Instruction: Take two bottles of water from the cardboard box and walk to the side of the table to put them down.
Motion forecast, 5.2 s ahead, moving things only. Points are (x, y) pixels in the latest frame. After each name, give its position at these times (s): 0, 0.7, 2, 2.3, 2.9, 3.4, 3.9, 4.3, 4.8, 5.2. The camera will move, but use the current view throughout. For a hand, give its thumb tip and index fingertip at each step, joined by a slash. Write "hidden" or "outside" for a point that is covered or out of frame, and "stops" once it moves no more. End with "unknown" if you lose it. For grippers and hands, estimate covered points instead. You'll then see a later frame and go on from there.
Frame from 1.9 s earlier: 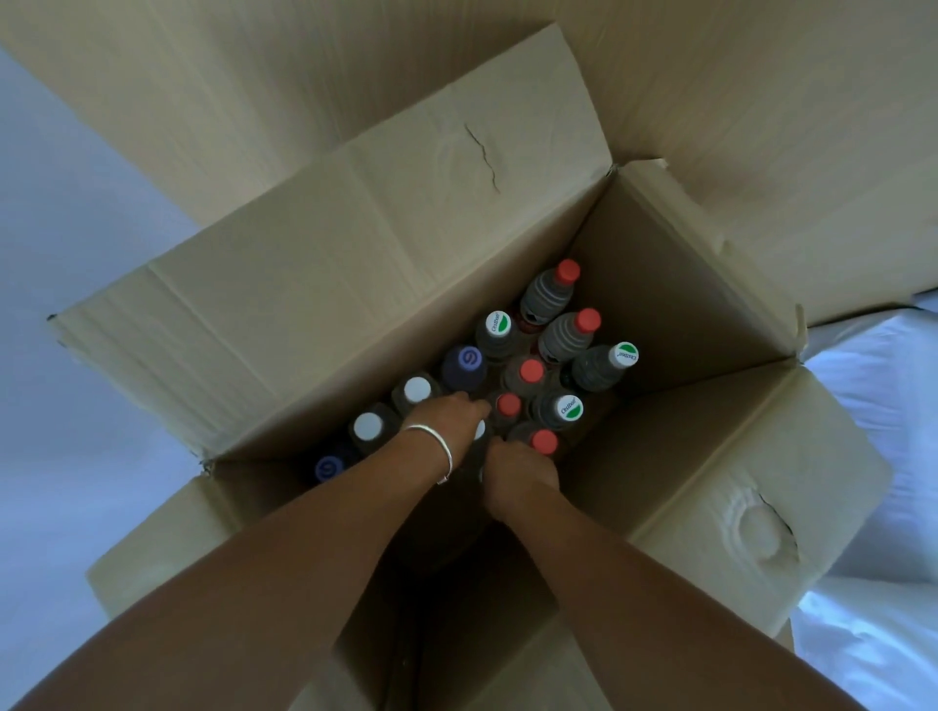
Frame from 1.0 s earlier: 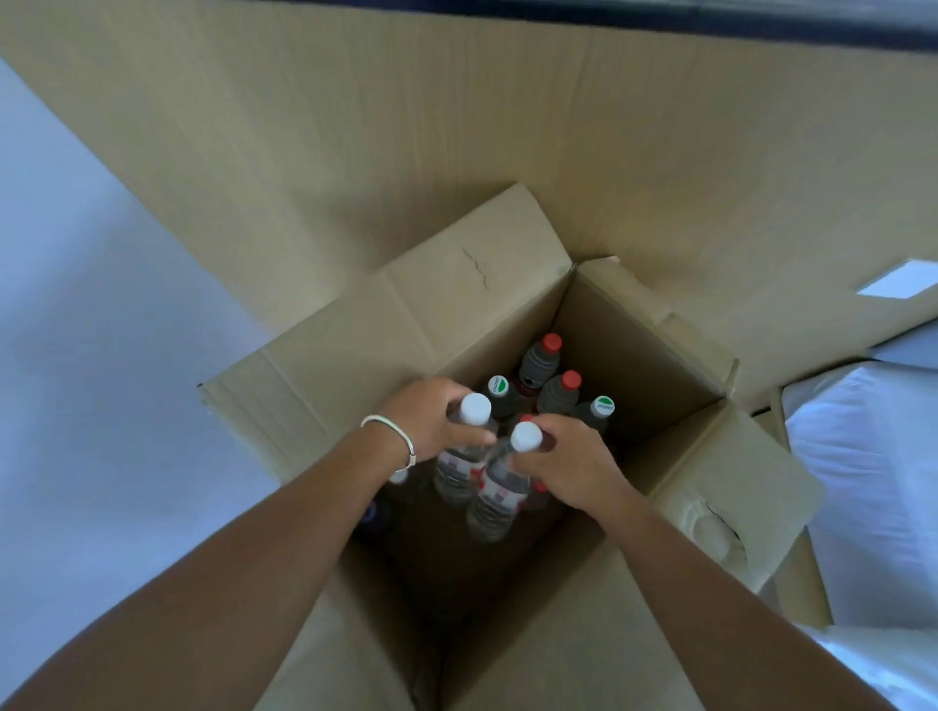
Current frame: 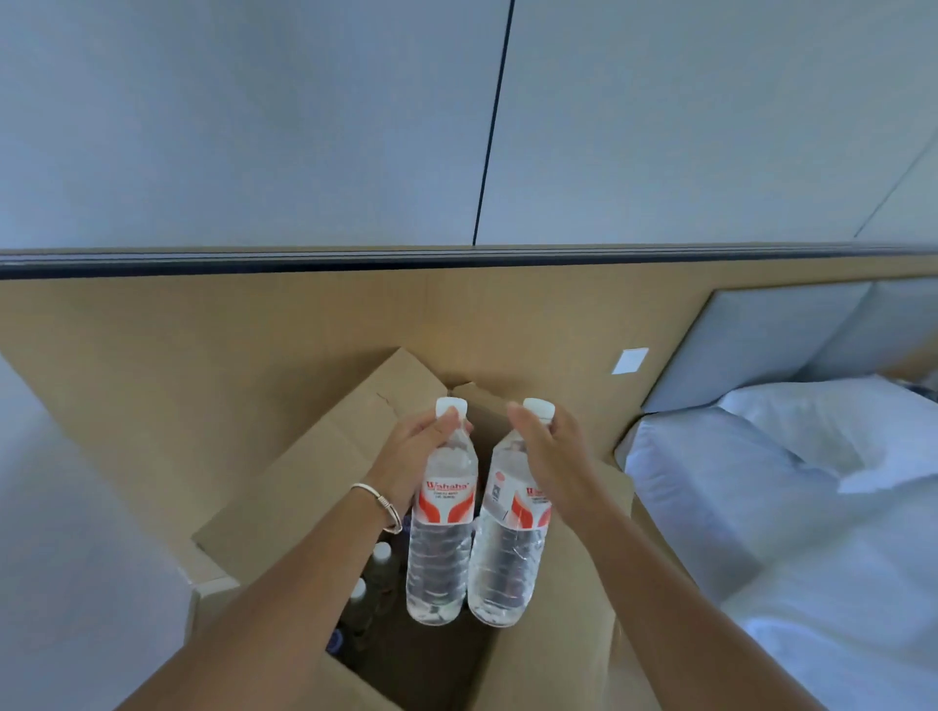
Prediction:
white-capped Wahaha water bottle: (443, 520) (651, 633) hidden hidden hidden hidden hidden hidden hidden hidden
white-capped Wahaha water bottle: (514, 519) (741, 673) hidden hidden hidden hidden hidden hidden hidden hidden
left hand: (455, 408)/(470, 434) (709, 497)/(733, 529) unknown
right hand: (508, 405)/(520, 439) (733, 503)/(709, 531) unknown

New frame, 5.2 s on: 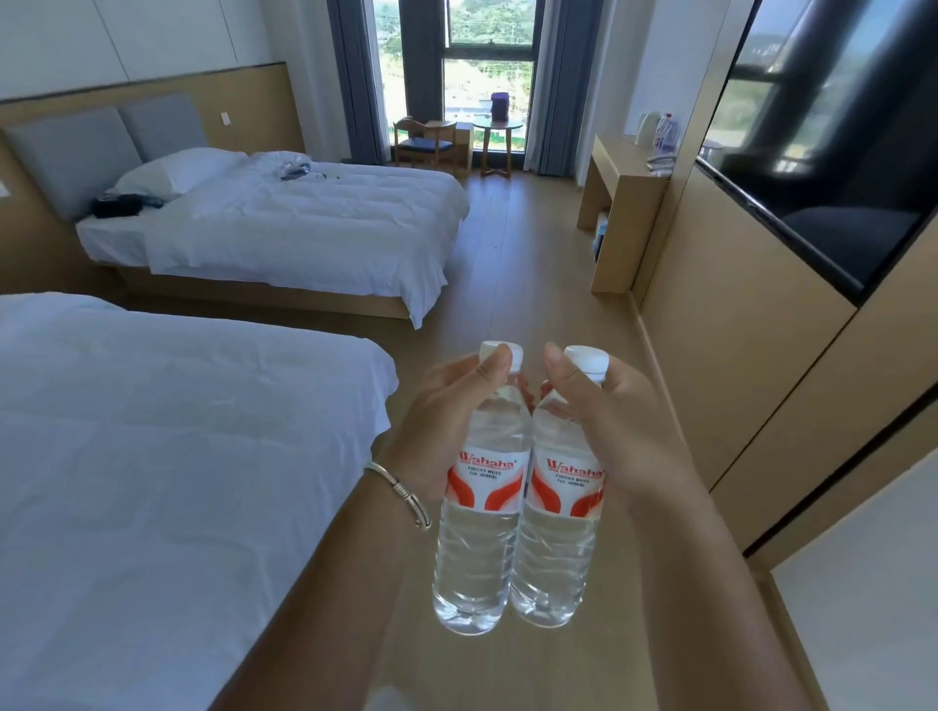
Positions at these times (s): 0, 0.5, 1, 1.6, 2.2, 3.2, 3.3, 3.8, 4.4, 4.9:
white-capped Wahaha water bottle: (482, 495) (504, 340) (491, 251) (511, 193) (521, 163) (526, 122) (531, 120) (542, 113) (539, 104) (552, 96)
white-capped Wahaha water bottle: (563, 494) (552, 339) (521, 243) (536, 184) (540, 157) (540, 121) (545, 117) (555, 110) (550, 101) (562, 96)
left hand: (506, 348)/(523, 376) (512, 253)/(527, 274) (497, 187)/(507, 213) (512, 144)/(517, 168) (523, 131)/(529, 144) (528, 99)/(532, 109) (533, 96)/(536, 107) (545, 92)/(547, 101) (542, 84)/(545, 94) (556, 79)/(558, 87)
right hand: (544, 344)/(539, 386) (531, 255)/(530, 280) (509, 186)/(508, 205) (524, 142)/(521, 158) (532, 124)/(530, 140) (535, 98)/(534, 108) (539, 94)/(538, 105) (551, 89)/(549, 99) (547, 82)/(548, 91) (560, 79)/(559, 86)

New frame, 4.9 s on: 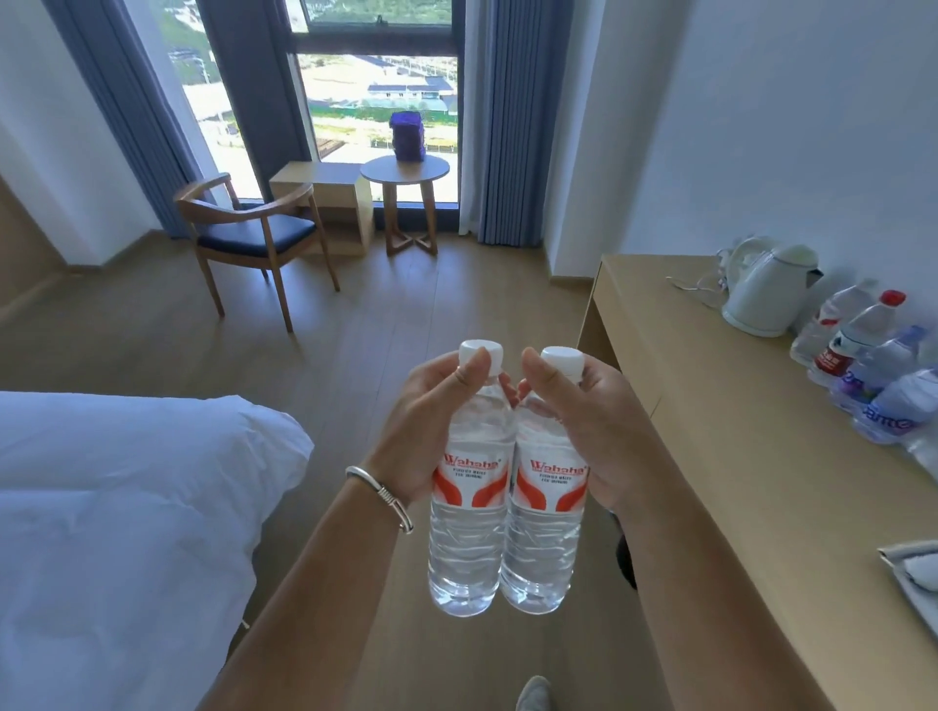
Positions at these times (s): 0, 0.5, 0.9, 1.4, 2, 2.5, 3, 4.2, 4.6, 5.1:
white-capped Wahaha water bottle: (471, 487) (583, 372) (626, 322) (697, 274) (830, 337) outside outside outside stops
white-capped Wahaha water bottle: (547, 490) (648, 368) (679, 319) (743, 277) (876, 345) outside outside outside stops
left hand: (492, 352)/(509, 380) (637, 241)/(636, 270) (674, 209)/(675, 232) (755, 187)/(759, 184) (913, 248)/(906, 261) outside outside outside outside outside
right hand: (522, 357)/(518, 369) (655, 242)/(641, 269) (684, 214)/(681, 233) (759, 179)/(754, 191) (924, 243)/(914, 258) outside outside outside outside outside

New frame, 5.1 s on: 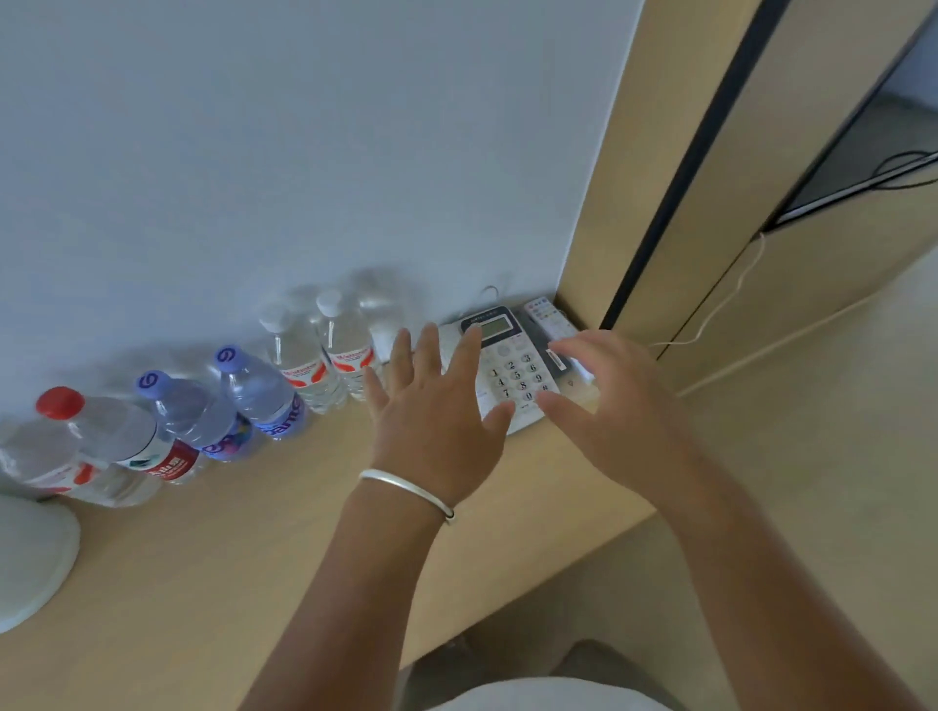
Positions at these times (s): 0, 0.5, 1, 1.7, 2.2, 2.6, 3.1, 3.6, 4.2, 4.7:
left hand: (510, 391)/(470, 312) outside outside outside unknown
right hand: (536, 388)/(548, 343) outside outside outside unknown

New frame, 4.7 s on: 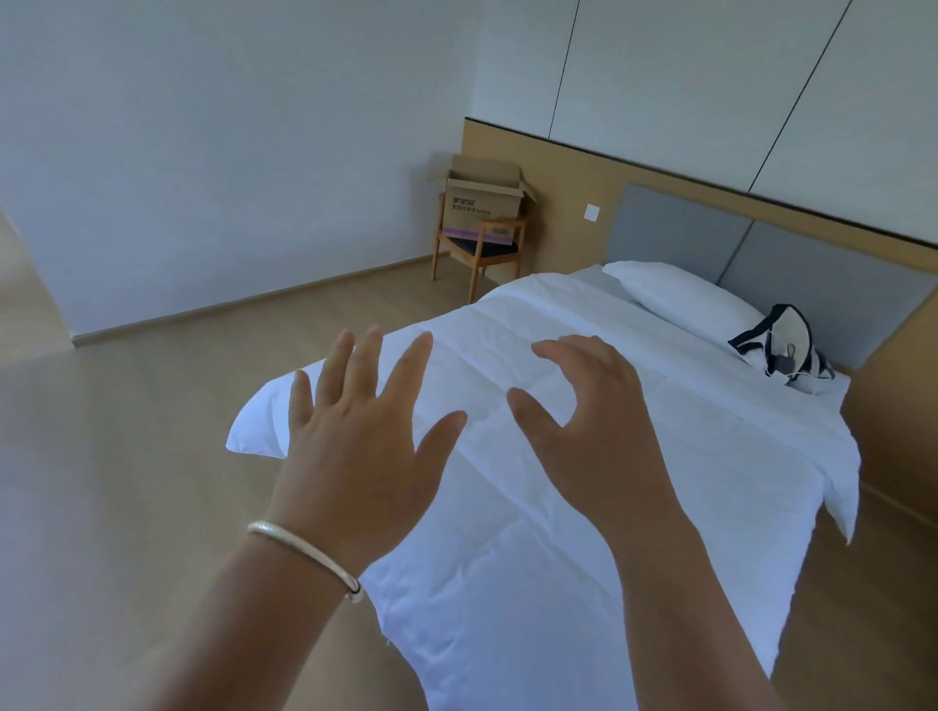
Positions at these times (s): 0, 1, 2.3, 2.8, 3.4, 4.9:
left hand: (454, 402)/(419, 316) (207, 175)/(210, 145) (201, 103)/(206, 84) (258, 110)/(263, 93) (336, 117)/(341, 103) (441, 130)/(446, 123)
right hand: (515, 387)/(532, 346) (252, 197)/(276, 186) (212, 115)/(232, 113) (266, 120)/(283, 117) (340, 125)/(354, 122) (450, 132)/(457, 131)

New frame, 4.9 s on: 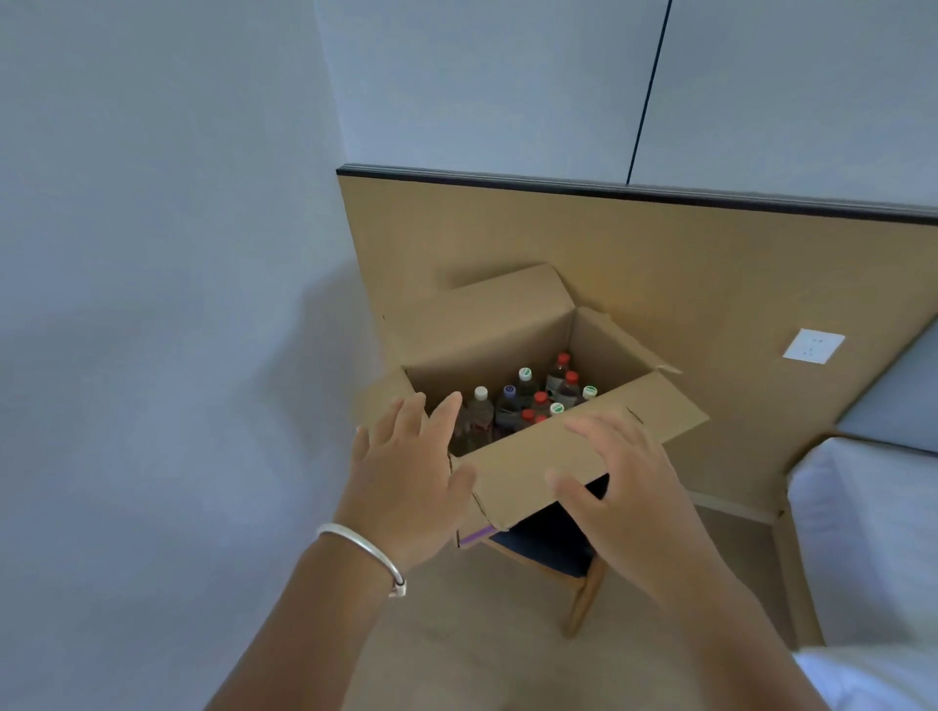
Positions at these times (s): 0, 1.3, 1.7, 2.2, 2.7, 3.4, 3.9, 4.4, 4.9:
white-capped Wahaha water bottle: (459, 432) (459, 432) (457, 437) (463, 443) (487, 386) (510, 324) (513, 329) (542, 363) (706, 511)
white-capped Wahaha water bottle: (479, 419) (479, 419) (478, 418) (479, 416) (514, 357) (546, 313) (543, 312) (574, 350) (774, 546)
left hand: (467, 449)/(456, 379) (454, 402)/(446, 390) (457, 413)/(452, 412) (477, 422)/(465, 416) (492, 342)/(493, 344) (515, 254)/(530, 267) (513, 241)/(529, 266) (559, 275)/(565, 293) (807, 412)/(817, 448)
right hand: (547, 467)/(558, 418) (486, 398)/(484, 384) (480, 409)/(478, 399) (479, 403)/(478, 395) (502, 318)/(504, 317) (537, 250)/(533, 264) (533, 235)/(529, 253) (568, 258)/(572, 292) (892, 441)/(847, 455)

